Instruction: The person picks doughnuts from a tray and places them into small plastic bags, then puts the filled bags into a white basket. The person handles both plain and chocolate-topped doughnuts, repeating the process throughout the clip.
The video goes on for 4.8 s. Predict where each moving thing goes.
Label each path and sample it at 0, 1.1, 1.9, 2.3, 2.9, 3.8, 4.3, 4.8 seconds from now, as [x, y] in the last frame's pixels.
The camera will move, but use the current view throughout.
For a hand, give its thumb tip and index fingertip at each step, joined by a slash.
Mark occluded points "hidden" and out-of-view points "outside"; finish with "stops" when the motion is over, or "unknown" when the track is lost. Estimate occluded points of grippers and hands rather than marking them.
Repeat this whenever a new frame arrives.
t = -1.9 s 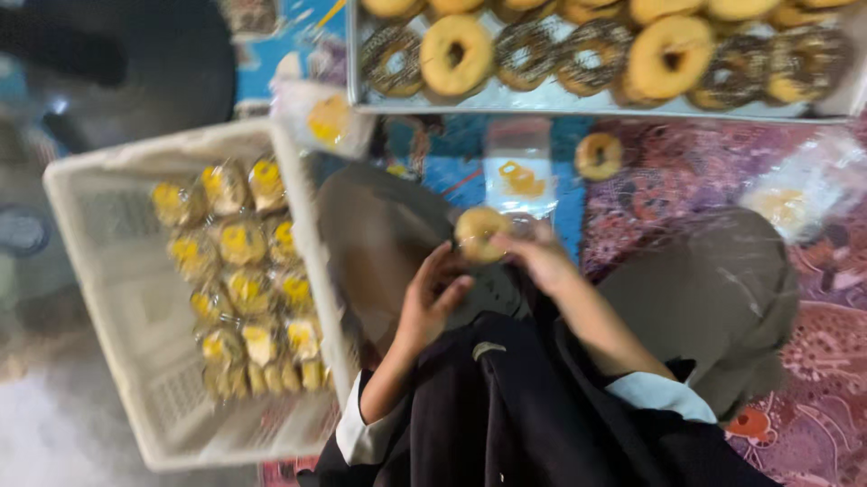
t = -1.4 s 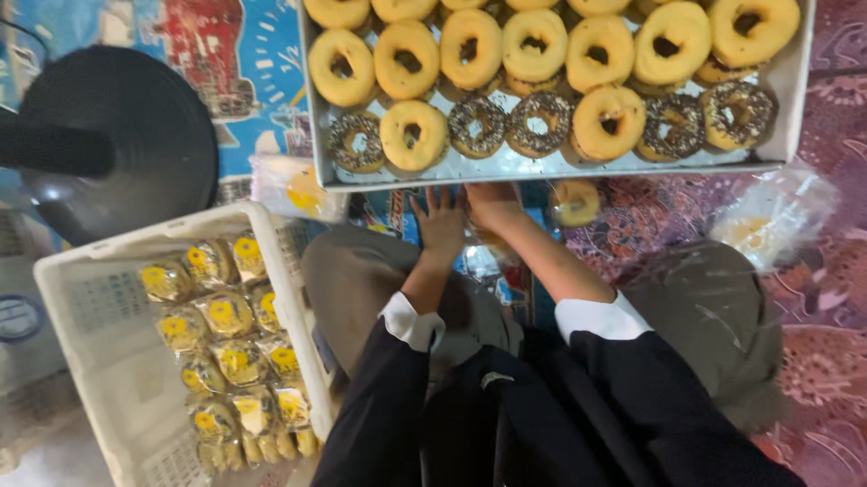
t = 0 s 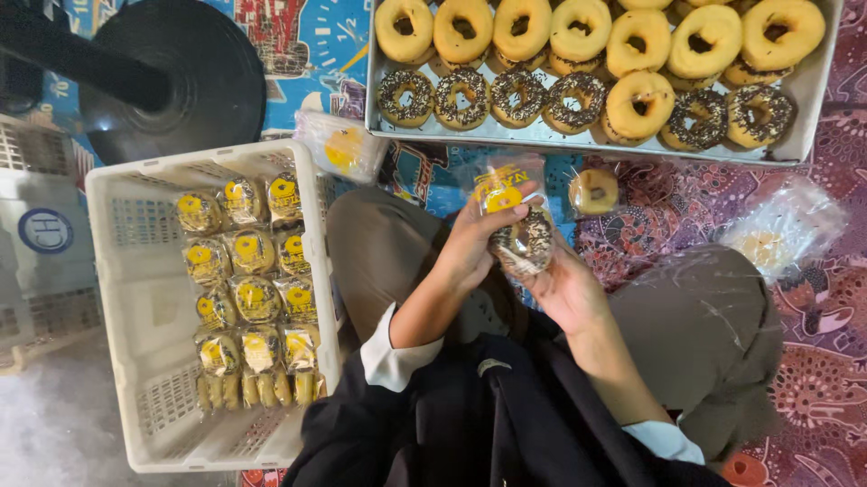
bagged doughnut: hidden hidden hidden hidden [479, 350] [315, 395] stops
bagged doughnut: [593, 191] [593, 191] [593, 191] [554, 241] [480, 335] [291, 396] [270, 392] [270, 392]
chocolate-topped doughnut: [523, 241] hidden [407, 277] [605, 188] [473, 318] [283, 396] [260, 389] [216, 383]
clear plastic bag with yellow logo: [509, 206] hidden [401, 277] [608, 186] [470, 321] [272, 406] [252, 397] [211, 388]
left hand: [518, 209]/[512, 171] [568, 346]/[578, 341] [400, 299]/[390, 292] [582, 208]/[572, 192] [474, 344]/[498, 293] [310, 408]/[290, 378] [273, 405]/[261, 375] [213, 396]/[200, 372]
right hand: [555, 247]/[539, 220] [656, 281]/[650, 242] [439, 272]/[435, 273] [606, 192]/[616, 187] [505, 290]/[486, 296] [492, 304]/[471, 306] [502, 294]/[481, 294] [512, 291]/[490, 290]

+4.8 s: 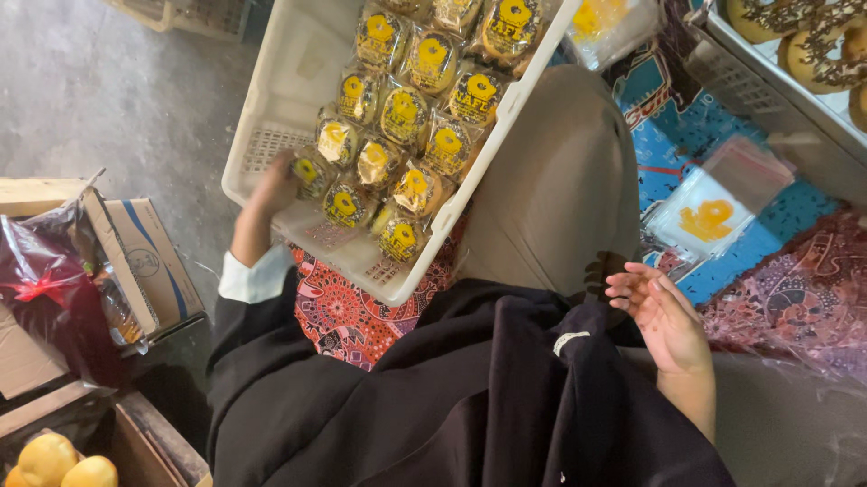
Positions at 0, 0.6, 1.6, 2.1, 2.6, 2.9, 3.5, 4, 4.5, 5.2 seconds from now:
chocolate-topped doughnut: [309, 172] [326, 191] stops
chocolate-topped doughnut: outside outside outside outside outside outside outside [834, 259] outside [849, 371]
clear plastic bag with yellow logo: [715, 207] [715, 207] [715, 207] [715, 207] [720, 217] [721, 155] outside outside outside outside
left hand: [299, 181]/[300, 153] [368, 171]/[317, 165] [517, 162]/[520, 109] [669, 210]/[716, 155] [712, 201]/[728, 142] [709, 125]/[745, 147] [828, 128]/outside outside outside [866, 357]/outside
right hand: [657, 284]/[628, 268] [672, 284]/[645, 267] [741, 296]/[718, 280] [697, 239]/[751, 198] [717, 205]/[726, 182] [861, 239]/outside outside [860, 311]/[865, 273] outside [722, 373]/[736, 336]

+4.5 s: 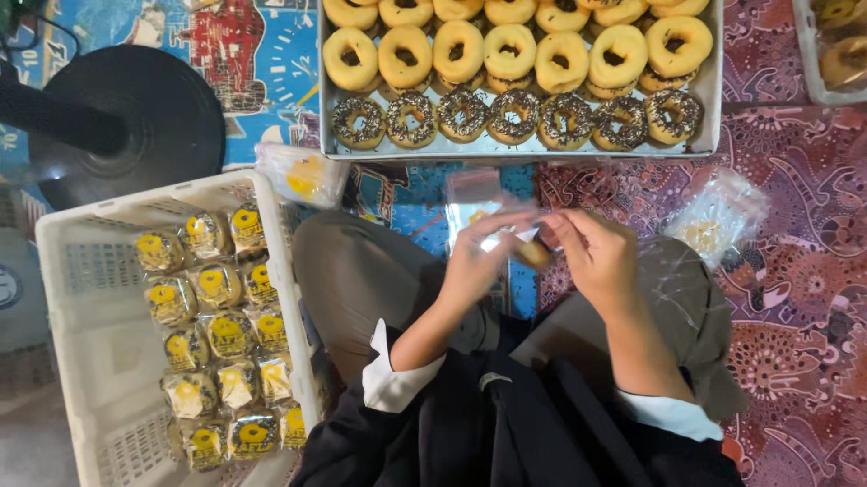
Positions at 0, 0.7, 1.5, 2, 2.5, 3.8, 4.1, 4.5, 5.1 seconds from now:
chocolate-topped doughnut: [532, 249] [528, 301] [473, 234] [547, 199] stops
chocolate-topped doughnut: [561, 62] [561, 62] [561, 62] [561, 62] [561, 62] [525, 231] [532, 281] [551, 338] [379, 275]
clear plastic bag with yellow logo: [526, 241] [527, 298] [472, 232] [547, 199] stops
clear plastic bag with yellow logo: [474, 203] [474, 203] [474, 203] [479, 224] [426, 213] [524, 222] [536, 277] [552, 337] [378, 276]
left hand: [518, 226]/[529, 215] [518, 290]/[543, 282] [438, 275]/[427, 248] [467, 244]/[458, 189] [400, 205]/[431, 198] [510, 223]/[497, 196] [530, 265]/[548, 264] [547, 348]/[561, 340] [364, 299]/[366, 304]
right hand: [553, 220]/[550, 209] [524, 335]/[514, 305] [490, 237]/[497, 228] [464, 209]/[459, 200] [486, 191]/[488, 169] [543, 240]/[545, 225] [568, 269]/[558, 245] [572, 324]/[557, 299] [422, 281]/[418, 281]

